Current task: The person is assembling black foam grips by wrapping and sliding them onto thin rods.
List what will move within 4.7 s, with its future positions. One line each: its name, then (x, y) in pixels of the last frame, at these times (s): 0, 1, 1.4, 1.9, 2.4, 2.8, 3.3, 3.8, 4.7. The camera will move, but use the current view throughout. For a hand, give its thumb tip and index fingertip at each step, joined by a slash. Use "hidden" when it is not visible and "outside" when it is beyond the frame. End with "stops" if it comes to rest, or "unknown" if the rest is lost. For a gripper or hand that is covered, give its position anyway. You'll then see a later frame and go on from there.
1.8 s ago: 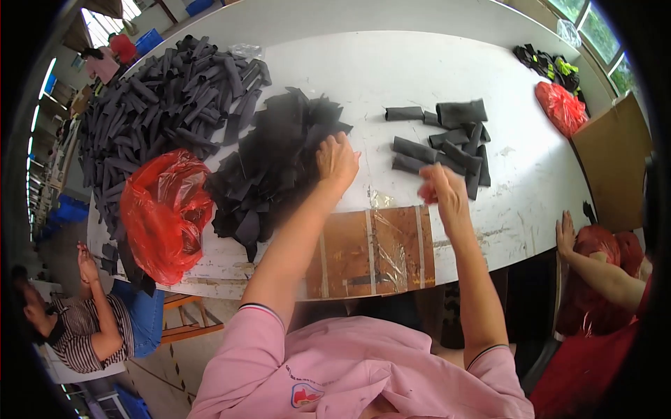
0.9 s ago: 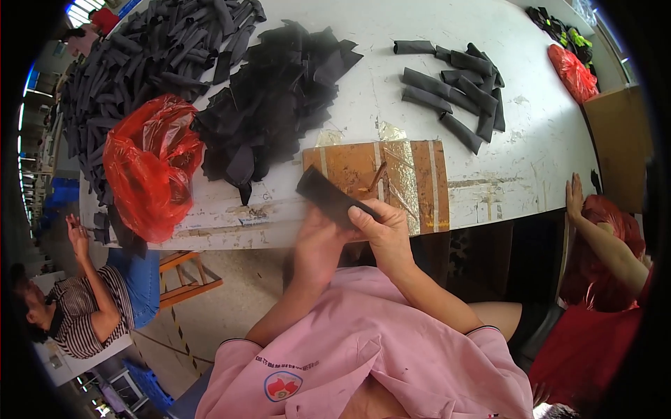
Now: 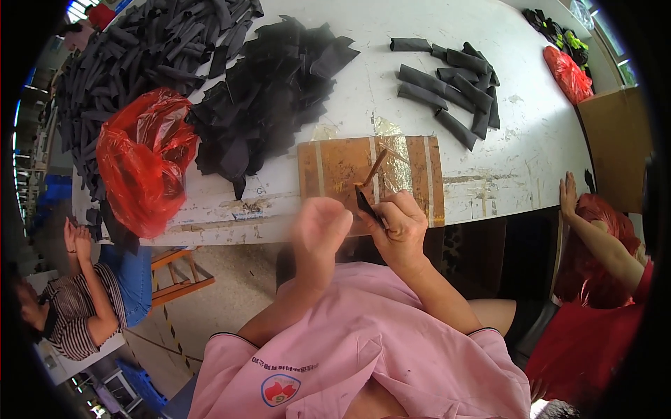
black fabric sleeve: (368, 207) (363, 208) (370, 216) (365, 209) (364, 203) (354, 214) (337, 215) (324, 211) (358, 169)
left hand: (340, 213)/(338, 208) (346, 217)/(346, 210) (352, 216)/(351, 217) (345, 219)/(349, 214) (354, 215)/(353, 214) (350, 219)/(350, 215) (338, 222)/(337, 205) (331, 231)/(324, 201) (337, 152)/(358, 136)
right hand: (366, 212)/(377, 211) (366, 220)/(371, 215) (373, 219)/(374, 212) (373, 228)/(374, 218) (357, 231)/(370, 218) (363, 226)/(363, 219) (353, 219)/(351, 224) (350, 215)/(349, 227) (383, 132)/(383, 160)

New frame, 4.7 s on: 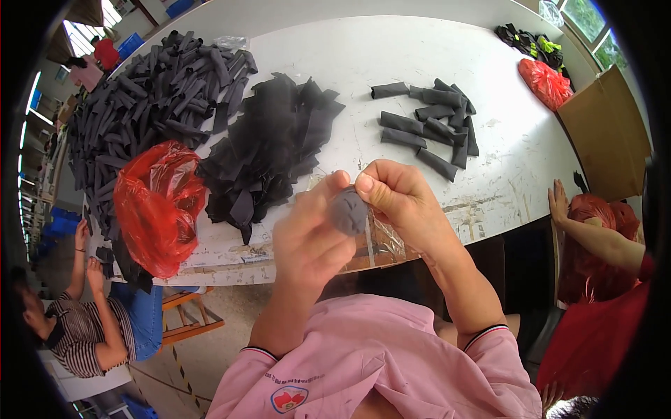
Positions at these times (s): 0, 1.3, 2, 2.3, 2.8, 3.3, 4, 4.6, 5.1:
black fabric sleeve: (349, 212) (360, 218) (324, 213) (433, 103) (441, 96) stops
black fabric sleeve: hidden hidden hidden hidden (297, 191) (342, 261) (345, 243) (330, 240) (348, 253)
left hand: (321, 202)/(336, 188) (379, 218)/(374, 213) (312, 198)/(319, 194) (314, 131)/(305, 128) (300, 194)/(298, 189) (331, 270)/(337, 259) (342, 256)/(342, 255) (327, 256)/(324, 244) (346, 267)/(345, 236)
right hand: (357, 182)/(361, 204) (357, 226)/(359, 219) (343, 222)/(359, 220) (423, 139)/(399, 159) (356, 256)/(361, 255) (355, 252)/(359, 253) (343, 264)/(349, 247) (339, 249)/(341, 254) (358, 243)/(358, 248)

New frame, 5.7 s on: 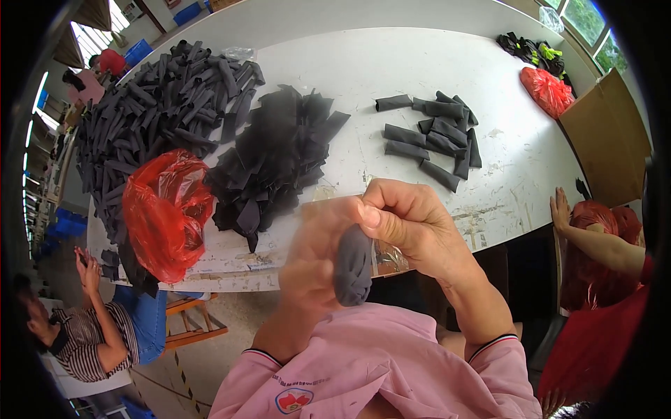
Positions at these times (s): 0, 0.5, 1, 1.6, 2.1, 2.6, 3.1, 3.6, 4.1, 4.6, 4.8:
black fabric sleeve: (353, 265) (372, 233) (365, 220) (373, 226) (364, 227) (338, 227) (346, 228) (349, 242) (412, 117) stops
black fabric sleeve: hidden hidden hidden hidden hidden hidden hidden (333, 126) (325, 215) (352, 259) (355, 261)
left hand: (331, 256)/(365, 203) (352, 224)/(361, 206) (349, 215)/(349, 209) (382, 229)/(375, 221) (367, 217)/(365, 213) (316, 206)/(321, 209) (334, 182)/(337, 183) (330, 149)/(330, 148) (305, 221)/(312, 221) (319, 282)/(324, 272) (326, 284)/(329, 275)
right hand: (361, 206)/(365, 225) (364, 207)/(364, 218) (372, 206)/(376, 213) (366, 231)/(376, 228) (364, 232)/(373, 229) (362, 234)/(377, 230) (370, 222)/(384, 226) (366, 261)/(383, 196) (421, 201)/(414, 204) (350, 257)/(345, 261) (354, 258)/(348, 260)

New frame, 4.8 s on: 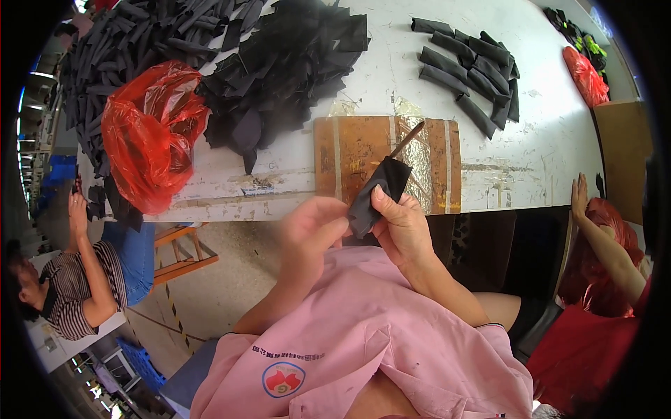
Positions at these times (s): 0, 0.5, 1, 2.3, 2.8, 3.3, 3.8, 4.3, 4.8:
black fabric sleeve: (379, 195) (348, 185) (346, 164) (386, 200) (399, 240) (390, 125) (417, 141) (401, 141) (392, 131)
left hand: (340, 220)/(344, 210) (333, 203)/(333, 200) (346, 202)/(339, 192) (375, 195)/(377, 185) (388, 242)/(407, 207) (361, 119)/(379, 99) (389, 137)/(389, 112) (382, 125)/(382, 101) (397, 143)/(394, 129)
right hand: (378, 191)/(369, 192) (376, 205)/(391, 204) (368, 200)/(367, 196) (393, 199)/(399, 192) (408, 199)/(403, 209) (404, 112)/(402, 136) (408, 109)/(407, 129) (419, 120)/(409, 127) (399, 157)/(414, 151)

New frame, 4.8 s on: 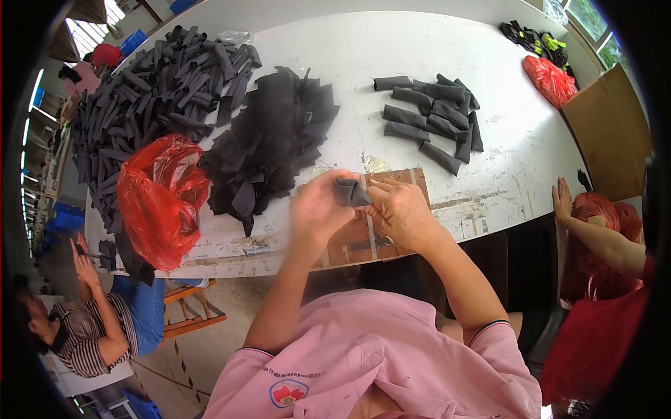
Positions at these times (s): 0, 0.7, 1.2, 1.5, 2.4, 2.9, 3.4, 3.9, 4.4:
black fabric sleeve: (351, 193) (361, 196) (355, 198) (361, 200) (357, 194) (341, 199) (342, 200) (391, 107) (391, 107)
left hand: (353, 202)/(351, 191) (371, 203)/(365, 195) (359, 202)/(363, 188) (365, 203)/(365, 194) (372, 198)/(368, 188) (308, 193)/(319, 184) (321, 194)/(329, 189) (328, 127)/(321, 127) (306, 242)/(306, 234)
right hand: (364, 211)/(375, 205) (362, 211)/(372, 210) (360, 212)/(368, 207) (362, 211)/(369, 205) (360, 208)/(369, 206) (354, 213)/(373, 208) (353, 212)/(374, 212) (409, 161)/(404, 163) (321, 232)/(326, 234)

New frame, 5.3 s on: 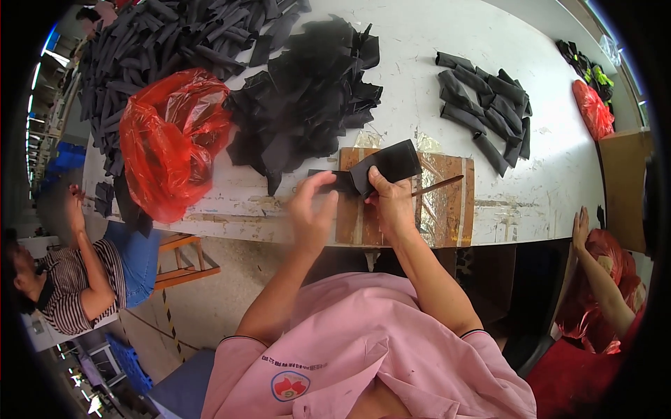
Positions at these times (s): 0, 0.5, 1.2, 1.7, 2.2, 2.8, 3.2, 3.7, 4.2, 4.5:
black fabric sleeve: (386, 166) (384, 157) (380, 165) (371, 182) (372, 184) (339, 179) (352, 177) (348, 190) (337, 205) (343, 196)
left hand: (332, 196)/(329, 177) (352, 184)/(351, 175) (353, 198)/(348, 189) (339, 192)/(343, 192) (341, 202)/(342, 194) (360, 197)/(354, 193) (364, 206)/(357, 192) (347, 195)/(336, 181) (334, 241)/(337, 196) (332, 210)/(329, 199)
right hand: (370, 169)/(370, 175) (369, 163)/(367, 180) (369, 172)/(362, 190) (361, 187)/(356, 190) (362, 190)/(357, 182) (372, 194)/(377, 193) (377, 190)/(376, 190) (361, 184)/(352, 182) (350, 190)/(340, 184) (351, 188)/(355, 190)

